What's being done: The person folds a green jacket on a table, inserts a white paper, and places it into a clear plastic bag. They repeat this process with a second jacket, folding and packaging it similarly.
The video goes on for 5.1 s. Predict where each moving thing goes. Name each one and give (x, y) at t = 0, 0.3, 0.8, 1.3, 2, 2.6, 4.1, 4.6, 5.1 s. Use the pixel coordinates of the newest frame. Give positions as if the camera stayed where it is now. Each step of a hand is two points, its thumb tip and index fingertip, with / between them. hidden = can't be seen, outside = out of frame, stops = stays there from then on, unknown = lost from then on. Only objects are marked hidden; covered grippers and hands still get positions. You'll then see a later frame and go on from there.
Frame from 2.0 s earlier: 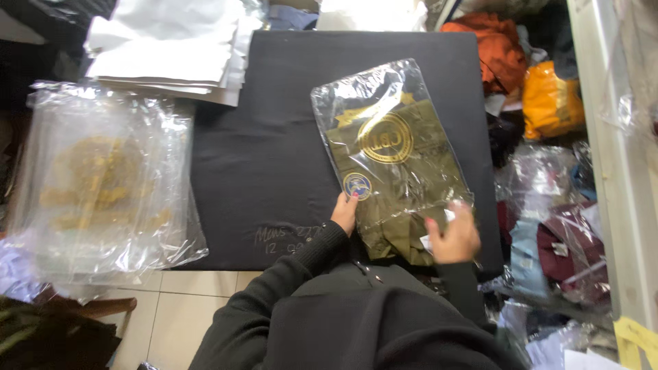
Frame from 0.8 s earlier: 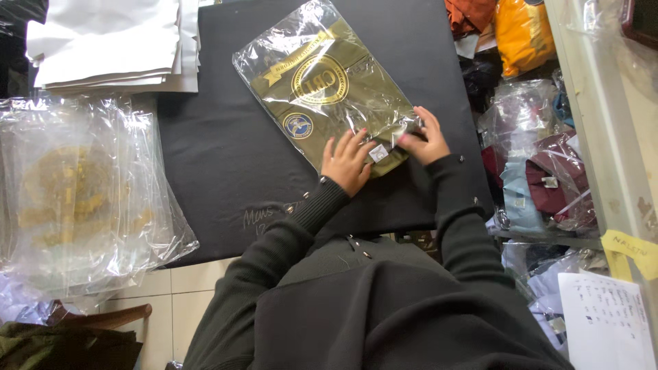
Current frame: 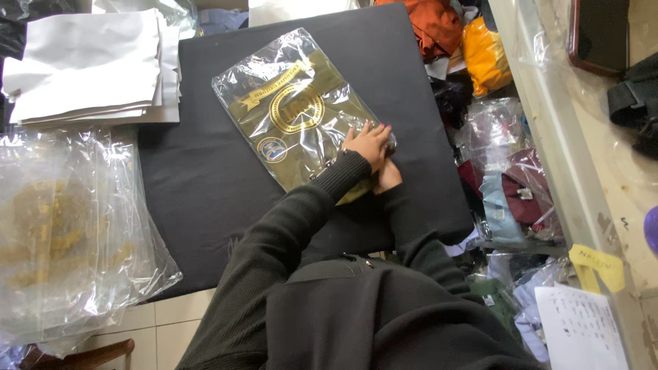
folded olive green jacket: (313, 125) (305, 117) (287, 115) (280, 108) (277, 110) (291, 72) (280, 129) (281, 141) (281, 132)
clear plastic bag with gold logo: (302, 113) (298, 107) (283, 114) (280, 110) (277, 112) (290, 75) (280, 131) (281, 143) (282, 135)
left hand: (386, 148)/(391, 126) (389, 149)/(400, 132) (315, 185)/(327, 162) (293, 206)/(304, 177) (262, 205)/(254, 185) (245, 218)/(245, 201) (252, 209)/(251, 212) (252, 208)/(229, 202) (305, 207)/(312, 195)
right hand: (383, 149)/(371, 144) (366, 155)/(368, 143) (320, 179)/(321, 172) (307, 161)/(306, 158) (351, 128)/(351, 127) (340, 52)/(335, 43) (352, 184)/(353, 185) (342, 188)/(362, 187) (349, 173)/(358, 176)

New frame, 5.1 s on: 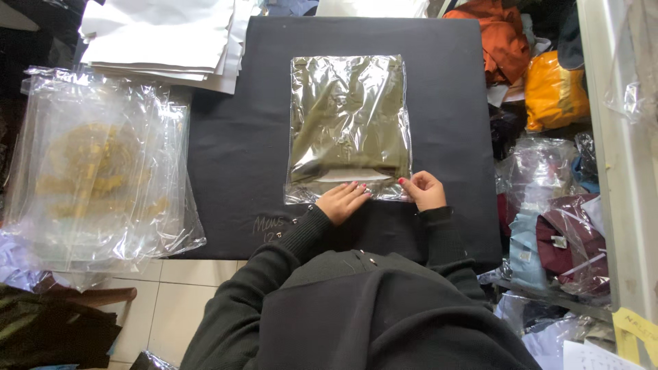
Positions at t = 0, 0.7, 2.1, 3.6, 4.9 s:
folded olive green jacket: (347, 125) (359, 155) (362, 168) (353, 177) (153, 278)
clear plastic bag with gold logo: (347, 128) (359, 152) (360, 167) (351, 177) (150, 280)
left hand: (354, 201)/(364, 192) (260, 147)/(252, 129) (327, 156)/(313, 135) (285, 184)/(281, 186) outside
right hand: (402, 179)/(409, 184) (429, 157)/(438, 149) (368, 150)/(377, 130) (426, 180)/(435, 173) (175, 177)/(178, 162)

